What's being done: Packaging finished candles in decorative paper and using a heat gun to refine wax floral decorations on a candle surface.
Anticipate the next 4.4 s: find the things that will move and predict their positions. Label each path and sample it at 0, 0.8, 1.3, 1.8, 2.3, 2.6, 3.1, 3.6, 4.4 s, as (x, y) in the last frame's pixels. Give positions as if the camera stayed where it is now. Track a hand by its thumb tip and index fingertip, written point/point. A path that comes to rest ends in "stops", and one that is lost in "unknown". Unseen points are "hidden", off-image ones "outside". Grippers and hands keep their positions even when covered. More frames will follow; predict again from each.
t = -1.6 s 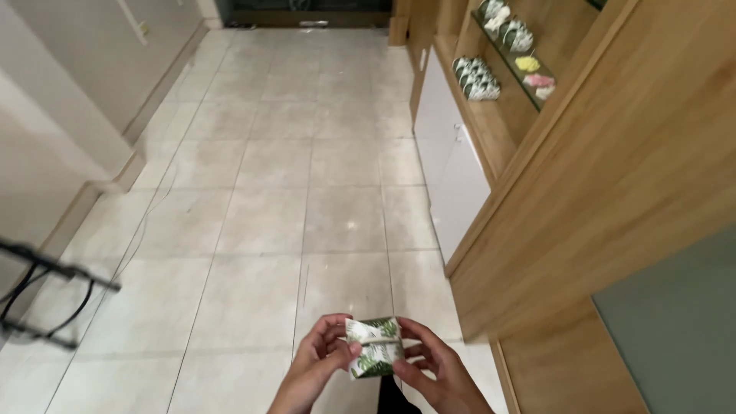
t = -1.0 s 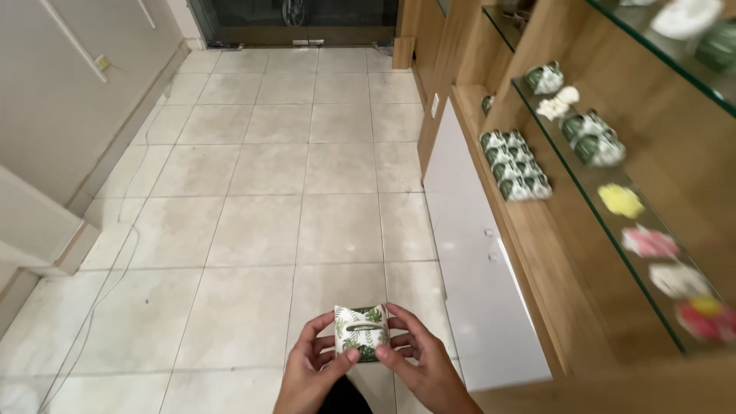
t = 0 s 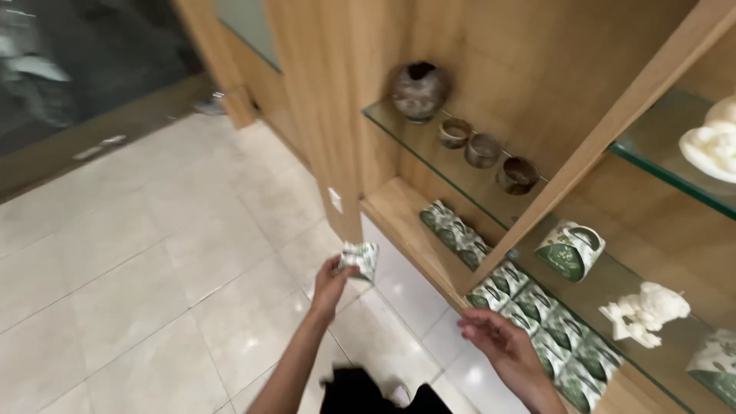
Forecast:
green and white leaf-print gift box: (358, 261) (415, 202) hidden hidden hidden hidden hidden hidden hidden
left hand: (353, 264)/(346, 253) (410, 212)/(401, 195) outside outside unknown
right hand: (471, 330)/(464, 316) (408, 302)/(419, 300) outside unknown

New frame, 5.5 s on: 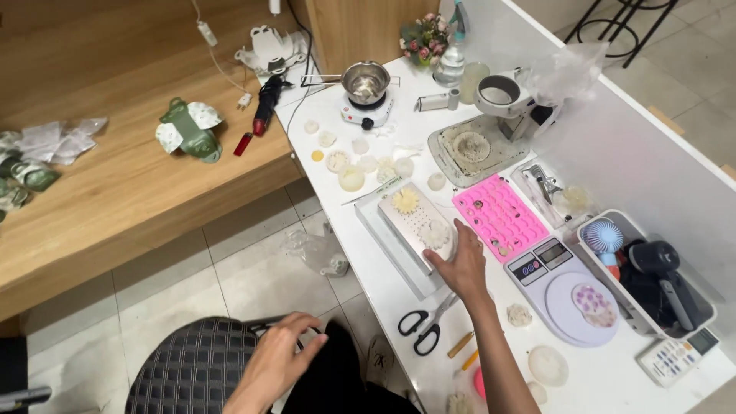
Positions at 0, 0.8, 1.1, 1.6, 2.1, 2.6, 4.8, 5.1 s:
grey handheld heat gun: (438, 101) (438, 101) (438, 101) (438, 101) (438, 101) (438, 101) (419, 101) (384, 117)
left hand: (323, 336)/(319, 324) (394, 210)/(409, 176) (389, 217)/(412, 188) (387, 221)/(411, 196) (411, 236)/(433, 212) (417, 256)/(443, 233) (418, 95)/(434, 112) (386, 103)/(392, 121)
right hand: (426, 252)/(459, 222) (414, 243)/(443, 230) (400, 230)/(437, 214) (399, 233)/(431, 218) (429, 249)/(459, 238) (454, 292)/(478, 285) (442, 223)/(459, 216) (401, 130)/(407, 135)

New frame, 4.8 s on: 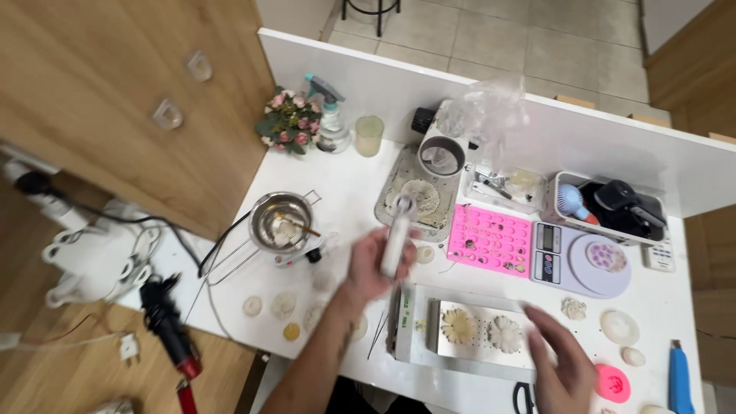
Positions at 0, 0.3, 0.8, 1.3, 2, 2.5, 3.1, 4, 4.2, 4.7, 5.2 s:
grey handheld heat gun: (398, 235) (428, 315) (471, 345) (504, 347) (576, 375) (567, 361) (562, 371) (592, 394) (604, 404) outside outside
left hand: (386, 225)/(416, 231) (408, 293)/(455, 324) (439, 320)/(491, 382) (421, 314)/(433, 326) (309, 256)/(320, 259) (311, 251)/(318, 255) (320, 251)/(322, 257) (423, 283)/(420, 278) (434, 299)/(433, 293) (416, 324)/(418, 321) (454, 360)/(461, 319)
right hand: (531, 340)/(532, 317) (449, 308)/(443, 297) (478, 337)/(465, 328) (518, 335)/(492, 329) (601, 365)/(560, 350) (590, 351)/(549, 345) (586, 358)/(548, 346) (608, 388)/(578, 365) (616, 406)/(591, 383) outside outside/(527, 409)

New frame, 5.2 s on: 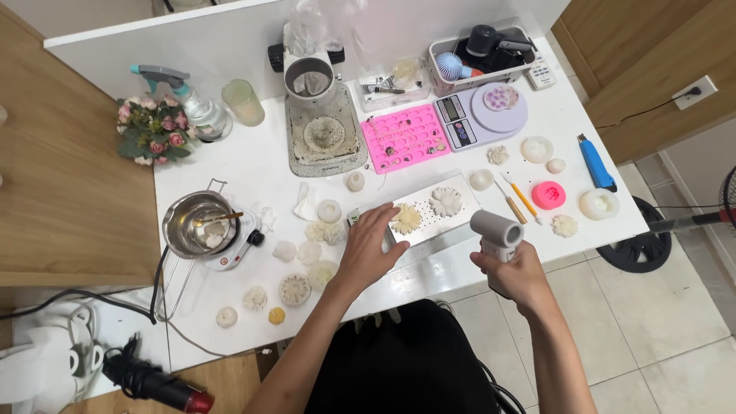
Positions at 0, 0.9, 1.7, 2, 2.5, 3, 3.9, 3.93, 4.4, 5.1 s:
grey handheld heat gun: (499, 245) (509, 215) (508, 190) (511, 192) (499, 189) (498, 208) (488, 214) (489, 210) (467, 220) (462, 210)
left hand: (406, 246)/(396, 211) (440, 238)/(423, 213) (437, 228)/(419, 198) (439, 228)/(422, 195) (458, 220)/(447, 185) (456, 233)/(442, 195) (435, 240)/(409, 208) (435, 240)/(409, 208) (433, 236)/(408, 205) (421, 231)/(402, 204)
right hand: (475, 257)/(482, 248) (505, 238)/(501, 214) (506, 222)/(502, 199) (510, 217)/(505, 196) (499, 219)/(494, 196) (498, 229)/(500, 210) (495, 234)/(489, 212) (494, 233)/(488, 211) (476, 238)/(469, 216) (470, 229)/(467, 209)

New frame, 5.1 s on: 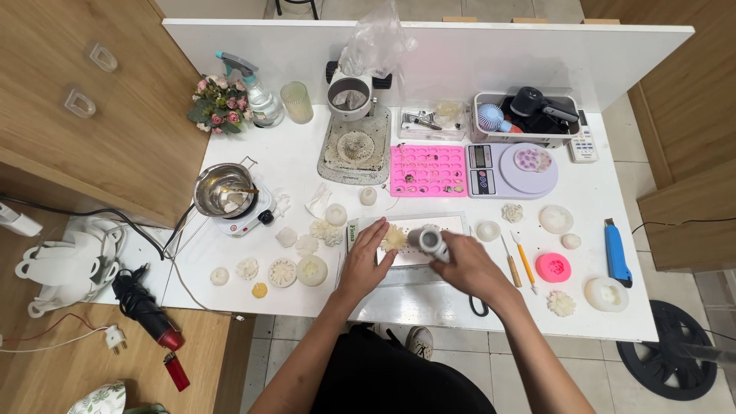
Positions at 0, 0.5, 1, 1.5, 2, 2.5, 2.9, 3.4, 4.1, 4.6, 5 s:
grey handheld heat gun: (431, 243) (433, 239) (435, 238) (464, 237) (427, 250) (437, 234) (461, 239) (462, 244) (468, 238) (478, 239) (464, 253)
left hand: (394, 252)/(386, 223) (406, 258)/(393, 223) (404, 262)/(388, 230) (405, 263)/(387, 230) (406, 264)/(388, 232) (407, 265)/(389, 232) (412, 226)/(407, 214) (392, 212)/(387, 213) (255, 172)/(246, 176) (431, 252)/(434, 221) (439, 262)/(432, 220)
right hand: (431, 262)/(437, 244) (429, 263)/(428, 241) (433, 264)/(438, 246) (463, 265)/(468, 249) (430, 274)/(433, 254) (432, 261)/(435, 244) (456, 262)/(466, 246) (456, 268)/(466, 255) (459, 262)/(468, 252) (467, 268)/(471, 247) (464, 274)/(469, 255)

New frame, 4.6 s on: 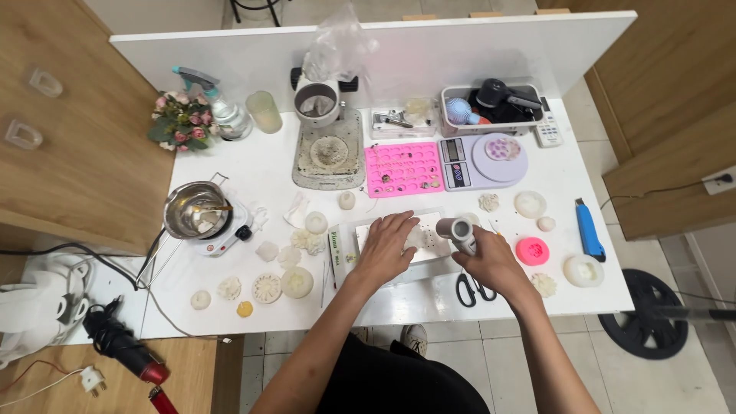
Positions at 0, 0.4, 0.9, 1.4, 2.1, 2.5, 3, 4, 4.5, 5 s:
grey handheld heat gun: (459, 233) (447, 249) (446, 249) (444, 249) (456, 244) (445, 249) (442, 247) (455, 241) (446, 239) (443, 234)

